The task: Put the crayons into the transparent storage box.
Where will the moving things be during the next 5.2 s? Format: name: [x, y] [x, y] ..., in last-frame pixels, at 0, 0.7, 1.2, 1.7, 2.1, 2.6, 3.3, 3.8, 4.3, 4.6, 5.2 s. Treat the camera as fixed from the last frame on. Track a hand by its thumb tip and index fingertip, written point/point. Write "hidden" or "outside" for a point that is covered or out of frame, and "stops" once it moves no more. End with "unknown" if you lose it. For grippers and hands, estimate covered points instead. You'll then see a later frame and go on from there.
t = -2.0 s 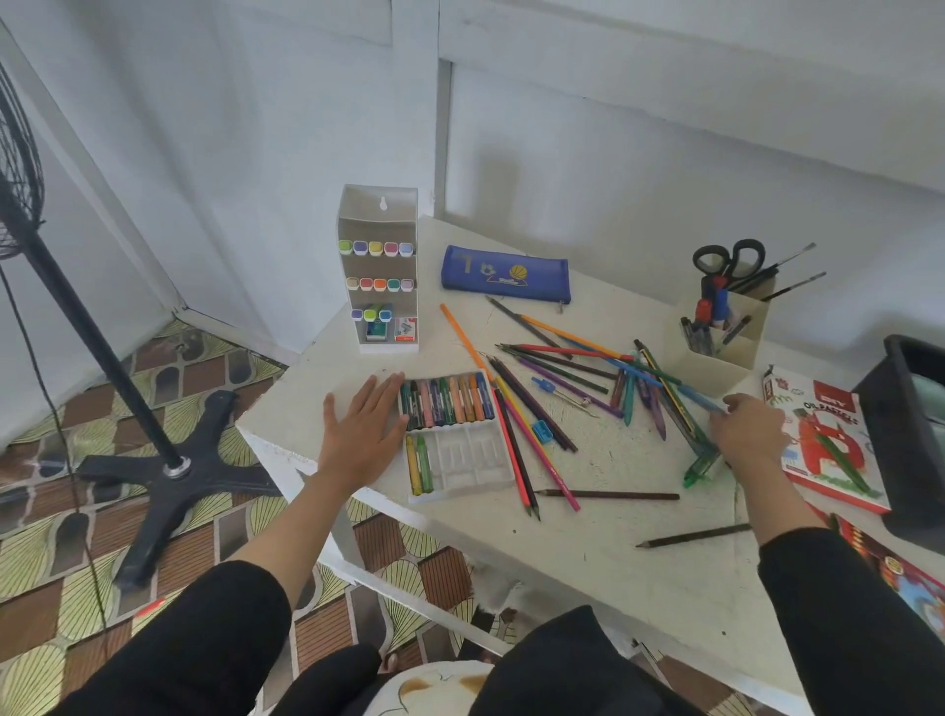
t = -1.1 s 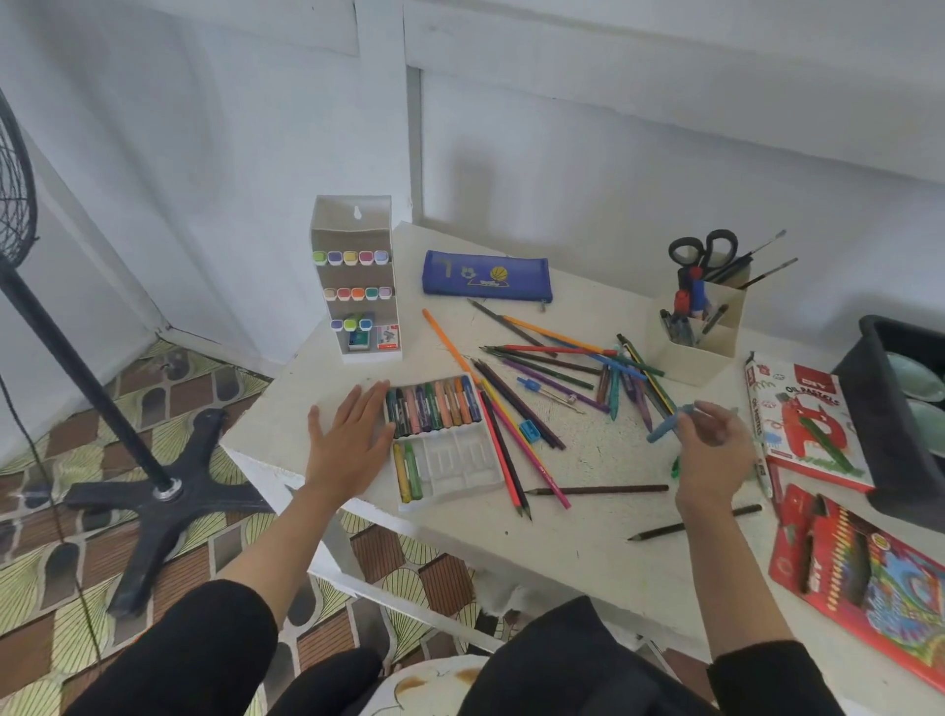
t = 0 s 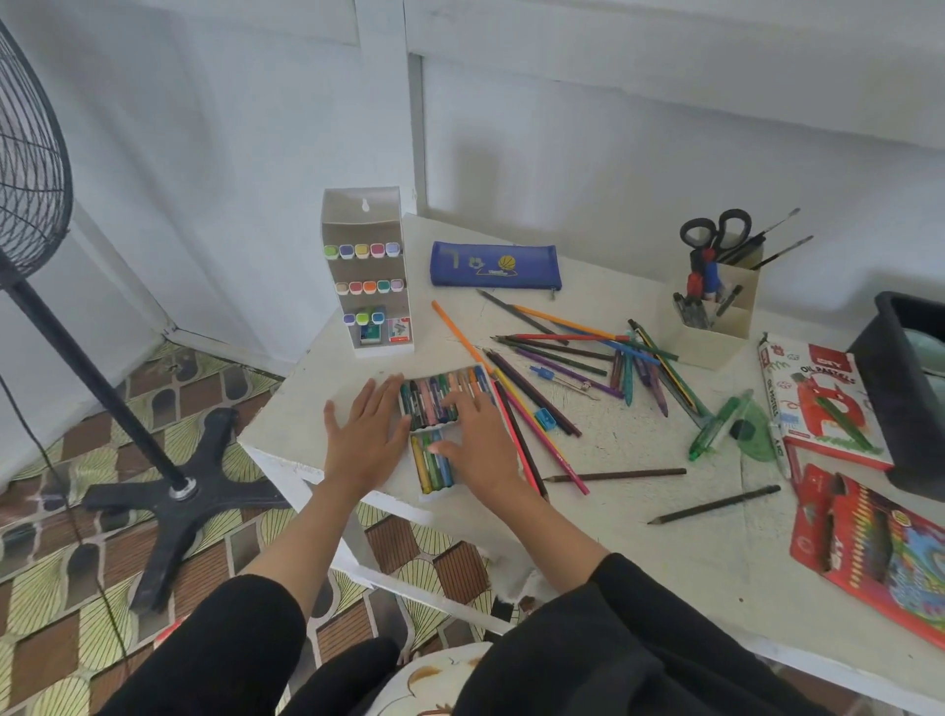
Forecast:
red oil pastel: [794, 465] [794, 465] [776, 452] [759, 440] [747, 431] [739, 393] [462, 463] stops
right hand: [430, 442]/[442, 401] [729, 430]/[730, 419] [782, 455]/[797, 459] [762, 441]/[779, 439] [731, 423]/[741, 418] [717, 389]/[719, 376] [469, 465]/[452, 461] [484, 468]/[457, 449] [531, 452]/[505, 419] [709, 448]/[697, 423] [737, 434]/[754, 420]

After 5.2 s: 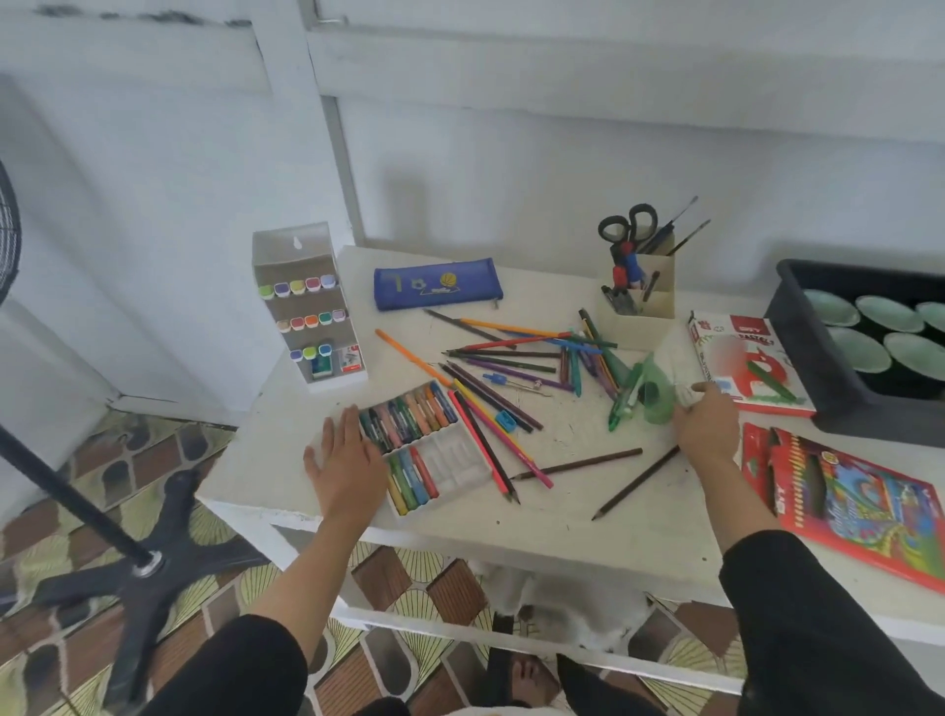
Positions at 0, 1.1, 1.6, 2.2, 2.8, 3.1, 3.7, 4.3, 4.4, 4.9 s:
white oil pastel: [695, 388] [437, 467] stops
salmon orange oil pastel: hidden hidden hidden hidden hidden hidden [599, 366] [578, 411] [550, 429] [458, 460]
bunch of colored pencils and pens: [517, 347] [517, 347] [517, 347] [518, 346] [490, 345] [499, 350] stops
right hand: [680, 406]/[694, 391] [424, 450]/[416, 436] [425, 453]/[427, 424] [590, 347]/[584, 327] [517, 390]/[519, 362] [552, 371]/[543, 360] [596, 371]/[612, 375] [598, 384]/[590, 385] [566, 396]/[557, 401] [453, 443]/[448, 424]

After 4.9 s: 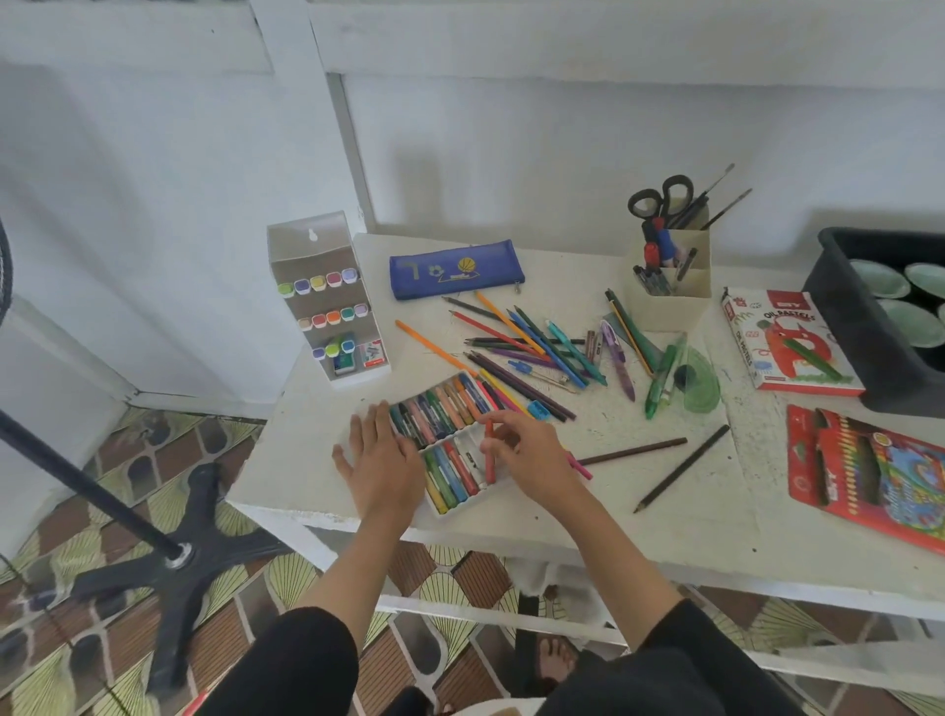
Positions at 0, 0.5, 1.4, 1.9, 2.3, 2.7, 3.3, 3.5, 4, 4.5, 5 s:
purple oil pastel: hidden hidden hidden hidden [610, 337] [616, 333] [548, 366] [541, 377] [511, 404] [490, 444] [489, 451]
right hand: [486, 438]/[478, 419] [468, 447]/[474, 402] [616, 344]/[603, 338] [625, 356]/[600, 324] [612, 371]/[598, 318] [613, 368]/[609, 310] [576, 377]/[553, 362] [552, 389]/[534, 376] [513, 406]/[501, 388] [487, 446]/[472, 417] [478, 456]/[463, 415]

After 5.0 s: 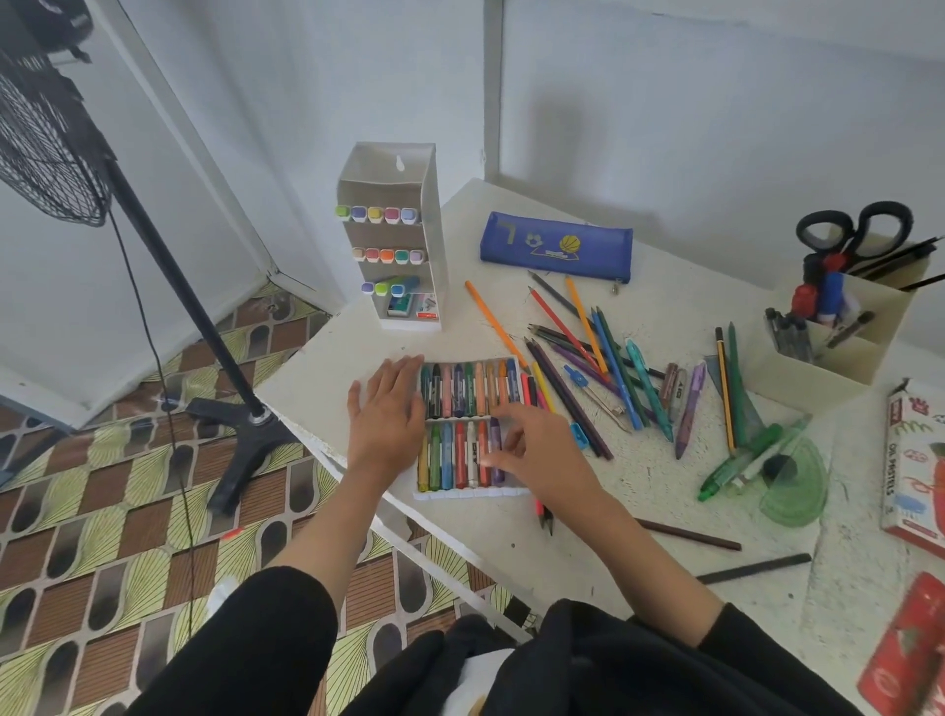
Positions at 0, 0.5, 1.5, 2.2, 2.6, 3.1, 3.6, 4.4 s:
gray oil pastel: [679, 394] [679, 394] [679, 394] [679, 394] [680, 391] [681, 388] [696, 418] [510, 451]
right hand: [480, 452]/[486, 404] [490, 449]/[475, 421] [479, 465]/[484, 420] [477, 463]/[484, 421] [639, 382]/[635, 363] [662, 403]/[682, 366] [699, 411]/[715, 398] [513, 446]/[519, 431]

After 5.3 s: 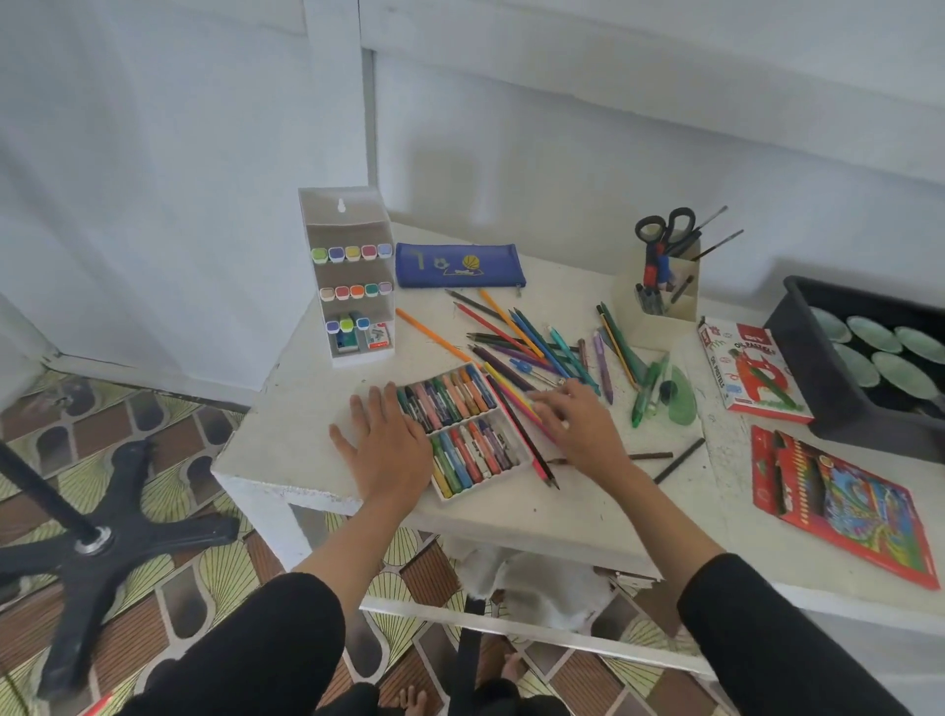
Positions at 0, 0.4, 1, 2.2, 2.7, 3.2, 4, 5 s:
brown oil pastel: [583, 357] [584, 336] [589, 342] [516, 435] [522, 443] [519, 443] stops
left hand: [406, 415]/[385, 383] [405, 415]/[389, 380] [409, 413]/[390, 379] [408, 416]/[392, 382] [409, 416]/[392, 382] [408, 417]/[391, 382] [408, 417]/[390, 382] [427, 399]/[410, 375]
right hand: [537, 400]/[528, 394] [576, 339]/[573, 334] [581, 350]/[592, 341] [520, 444]/[527, 435] [519, 456]/[519, 438] [513, 453]/[512, 440] [509, 423]/[515, 416] [511, 415]/[520, 415]

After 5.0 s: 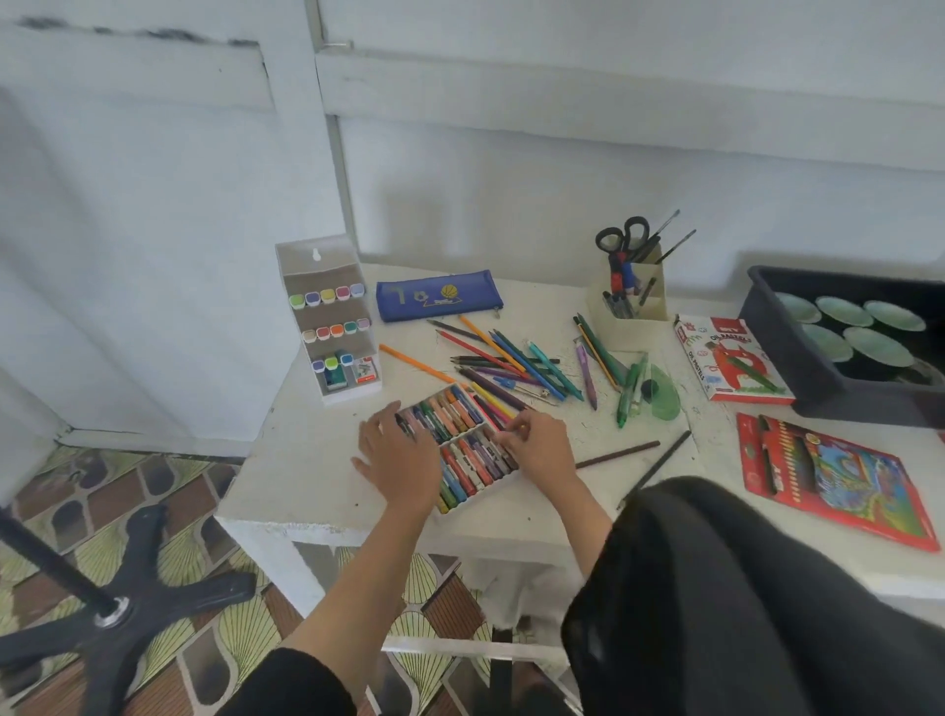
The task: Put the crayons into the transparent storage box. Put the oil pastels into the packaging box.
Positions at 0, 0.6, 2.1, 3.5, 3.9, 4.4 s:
red and white oil pastels box: [732, 359] [732, 359] [823, 61] outside [831, 52] [713, 253]
left hand: [414, 424]/[396, 403] [669, 378]/[684, 373] [768, 92]/[786, 53] outside [824, 79]/outside [702, 252]/[661, 138]
right hand: [498, 430]/[506, 429] [747, 372]/[737, 368] [852, 66]/[884, 20] outside [804, 41]/outside [696, 220]/[699, 162]

